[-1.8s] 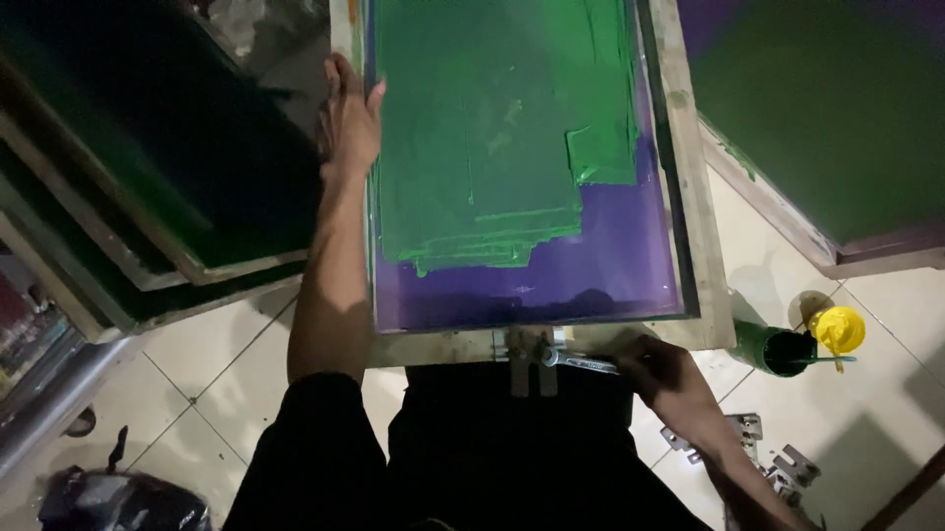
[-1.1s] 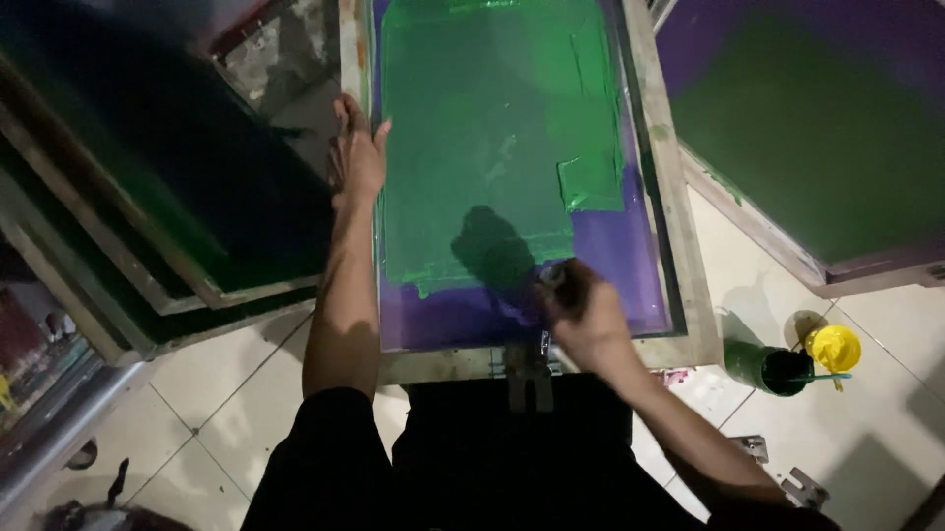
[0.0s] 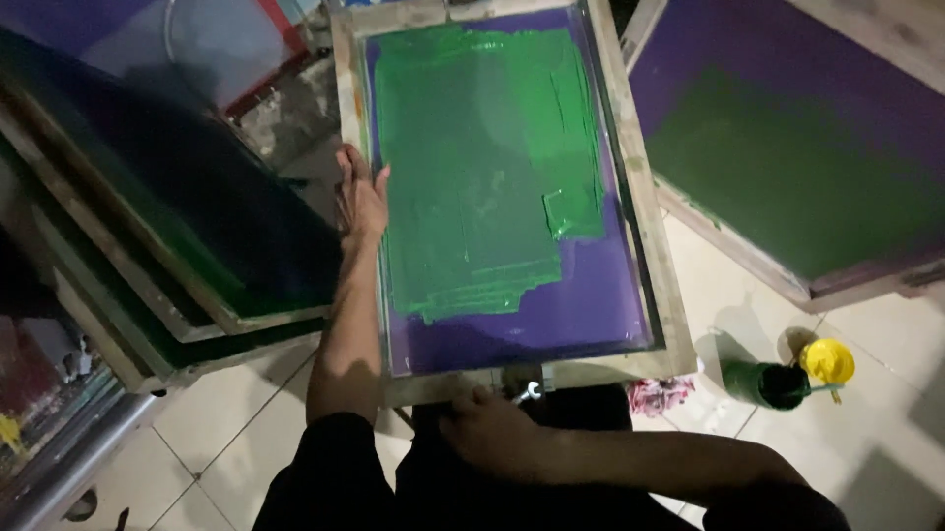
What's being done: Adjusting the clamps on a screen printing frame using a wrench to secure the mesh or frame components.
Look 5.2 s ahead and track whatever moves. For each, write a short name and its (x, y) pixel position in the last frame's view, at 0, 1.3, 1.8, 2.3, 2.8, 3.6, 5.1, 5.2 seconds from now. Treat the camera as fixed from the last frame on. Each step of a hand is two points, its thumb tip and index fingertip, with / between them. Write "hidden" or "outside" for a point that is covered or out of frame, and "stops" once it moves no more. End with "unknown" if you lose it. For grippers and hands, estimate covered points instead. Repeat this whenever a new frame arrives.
silver open-ended wrench: (502, 404) (584, 399) (578, 363) (560, 350) (529, 366) (580, 351) (676, 205) (674, 203)
left hand: (388, 168)/(349, 147) (384, 168)/(343, 146) (385, 163)/(345, 145) (386, 162)/(347, 142) (389, 166)/(349, 143) (386, 167)/(347, 146) (377, 111)/(352, 89) (375, 115)/(345, 96)
right hand: (461, 437)/(446, 422) (612, 390)/(604, 398) (585, 348)/(591, 355) (564, 331)/(569, 307) (511, 356)/(513, 336) (602, 340)/(591, 325) (662, 213)/(670, 227) (658, 208)/(668, 221)

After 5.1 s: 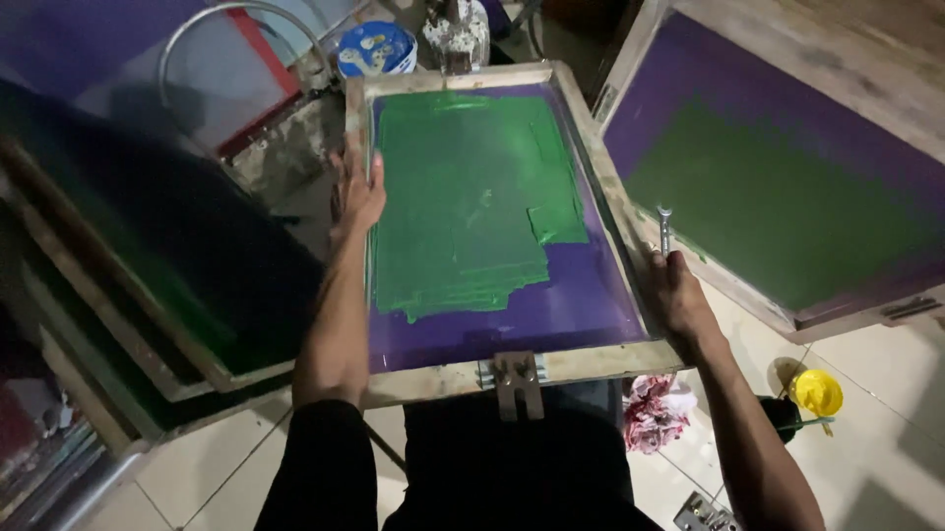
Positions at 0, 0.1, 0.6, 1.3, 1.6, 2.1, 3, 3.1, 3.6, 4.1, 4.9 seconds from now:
silver open-ended wrench: (666, 248) (663, 246) (677, 305) (577, 426) (571, 428) (575, 416) (564, 428) (564, 429) (557, 421) (573, 397) (545, 337)
left hand: (374, 158)/(349, 136) (371, 161)/(342, 142) (363, 169)/(338, 146) (358, 168)/(332, 144) (360, 169)/(334, 145) (378, 172)/(353, 148) (381, 182)/(343, 176) (381, 182)/(342, 177) (416, 189)/(352, 160) (419, 191)/(353, 157) (422, 187)/(346, 151)
right hand: (653, 256)/(660, 268) (649, 251)/(658, 262) (676, 314)/(659, 325) (579, 439)/(574, 417) (578, 443)/(587, 432) (587, 424)/(580, 419) (575, 434)/(570, 437) (572, 432)/(570, 443) (571, 431)/(572, 426) (587, 403)/(573, 396) (529, 369)/(549, 333)

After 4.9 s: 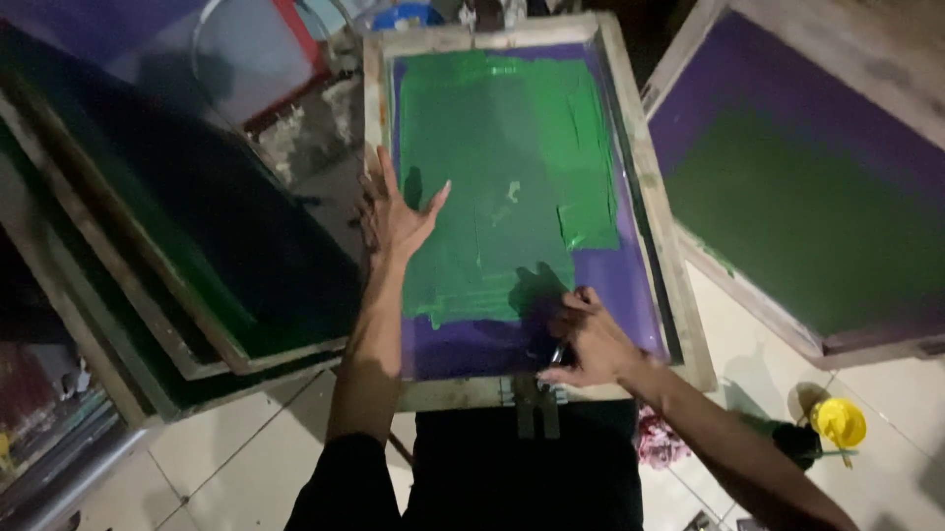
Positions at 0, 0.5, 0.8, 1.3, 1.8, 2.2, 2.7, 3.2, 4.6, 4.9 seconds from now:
silver open-ended wrench: (563, 348) (563, 429) (554, 440) (557, 450) (598, 426) (579, 438) (565, 437) (595, 392) (544, 445) (575, 431)
left hand: (448, 184)/(373, 140) (443, 188)/(391, 148) (415, 181)/(398, 154) (418, 181)/(397, 151) (416, 178)/(391, 149) stops
right hand: (544, 381)/(567, 345) (597, 404)/(588, 399) (571, 411)/(561, 398) (559, 407)/(561, 403) (609, 439)/(599, 439) (593, 452)/(590, 445) (569, 450)/(556, 451) (607, 420)/(619, 409) (543, 450)/(539, 462) (570, 430)/(567, 448)

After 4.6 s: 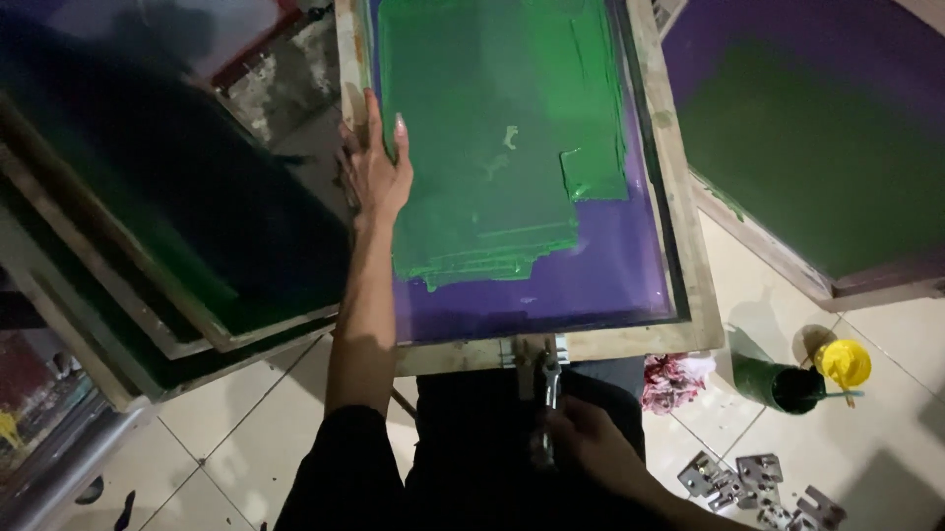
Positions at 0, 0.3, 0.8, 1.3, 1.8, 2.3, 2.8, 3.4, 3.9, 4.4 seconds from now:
silver open-ended wrench: (549, 409) (581, 394) (571, 315) (598, 316) (538, 424) (498, 411) (487, 383) (516, 404) (571, 346) (608, 333)
right hand: (548, 414)/(544, 425) (575, 393)/(573, 410) (580, 347)/(600, 339) (604, 319)/(607, 332) (540, 442)/(529, 407) (488, 415)/(470, 424) (484, 378)/(461, 379) (507, 406)/(492, 429) (578, 347)/(577, 350) (611, 355)/(611, 333)

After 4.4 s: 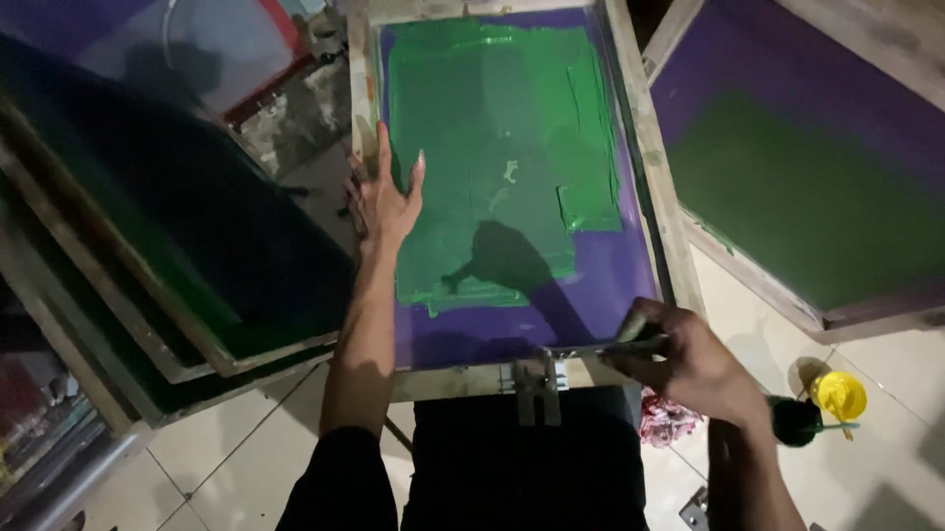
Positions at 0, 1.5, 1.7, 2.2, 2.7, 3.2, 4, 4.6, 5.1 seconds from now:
silver open-ended wrench: (608, 350) (536, 381) stops
right hand: (611, 371)/(611, 349) (545, 392)/(529, 368) (541, 393)/(543, 371) (543, 388)/(540, 366) (540, 388)/(532, 363) (549, 384)/(538, 362) (532, 390)/(533, 370) stops

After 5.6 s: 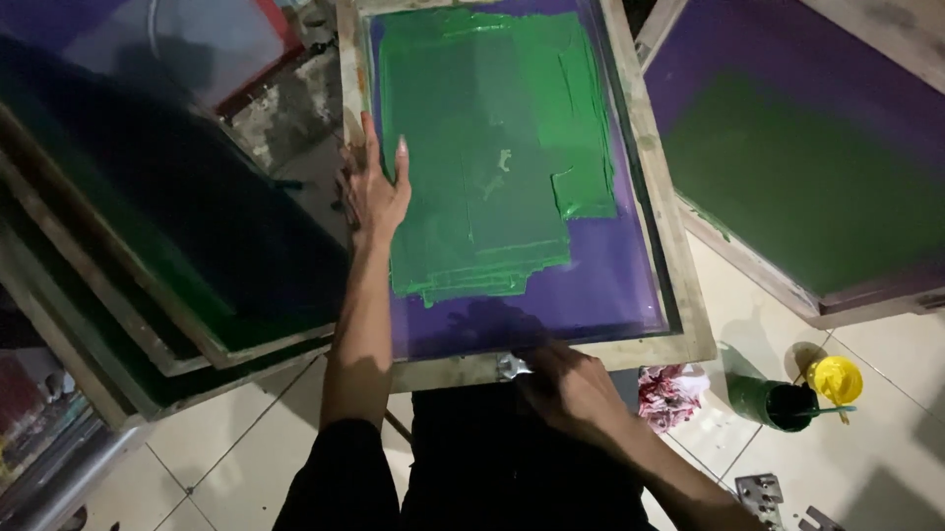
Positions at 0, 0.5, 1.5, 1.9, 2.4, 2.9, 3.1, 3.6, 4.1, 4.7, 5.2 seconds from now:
silver open-ended wrench: (532, 369) (532, 371) (530, 371) (531, 369) (530, 372) (534, 371) (535, 368) (561, 372) (562, 379) (640, 368) (563, 398)
right hand: (519, 386)/(532, 370) (528, 394)/(532, 367) (521, 382)/(523, 356) (517, 382)/(520, 356) (525, 383)/(523, 360) (519, 380)/(533, 358) (520, 383)/(527, 359) (570, 370)/(577, 359) (559, 387)/(552, 372) (625, 369)/(624, 362) (541, 395)/(537, 420)

